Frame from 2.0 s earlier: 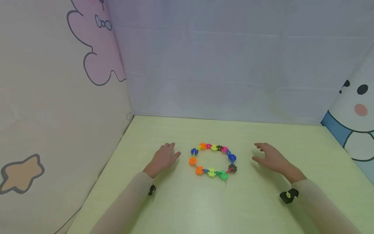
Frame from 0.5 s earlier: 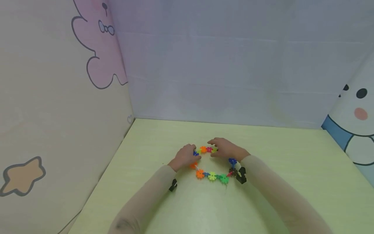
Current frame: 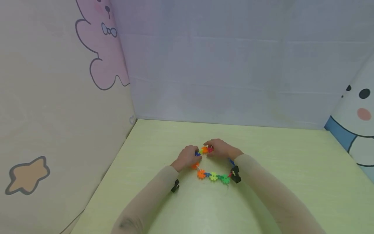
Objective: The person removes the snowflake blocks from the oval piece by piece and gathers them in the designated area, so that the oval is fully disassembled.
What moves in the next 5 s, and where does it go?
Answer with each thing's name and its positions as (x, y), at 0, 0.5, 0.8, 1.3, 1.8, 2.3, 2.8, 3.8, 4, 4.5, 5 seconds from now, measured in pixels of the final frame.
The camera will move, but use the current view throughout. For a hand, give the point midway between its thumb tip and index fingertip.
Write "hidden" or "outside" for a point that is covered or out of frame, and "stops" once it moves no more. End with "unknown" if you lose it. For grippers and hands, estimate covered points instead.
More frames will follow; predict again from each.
left hand: (199, 155) (200, 155) (200, 155) (199, 156) (199, 156) (198, 156) (197, 155) (206, 150) stops

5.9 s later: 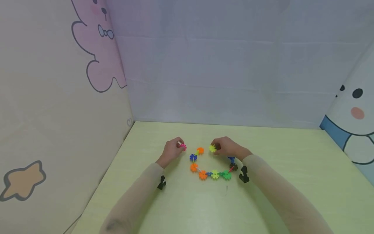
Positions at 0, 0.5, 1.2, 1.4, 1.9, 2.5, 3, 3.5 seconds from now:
pink snowflake block: (183, 147) (173, 148) (162, 148) stops
left hand: (183, 146) (172, 148) (160, 148) (160, 147) (159, 146) (178, 146) (197, 150) (203, 150)

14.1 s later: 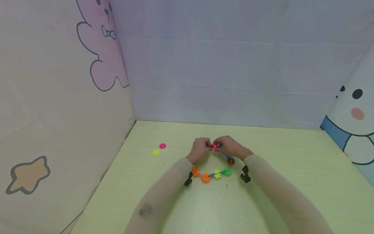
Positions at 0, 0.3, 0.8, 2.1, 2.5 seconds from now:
multicolored snowflake block chain: (217, 174) (218, 173) (219, 172) (227, 173) (228, 174)
brown snowflake block: (210, 145) (210, 145) (197, 140) (175, 146) (174, 145)
left hand: (211, 148) (211, 147) (197, 142) (174, 147) (173, 146)

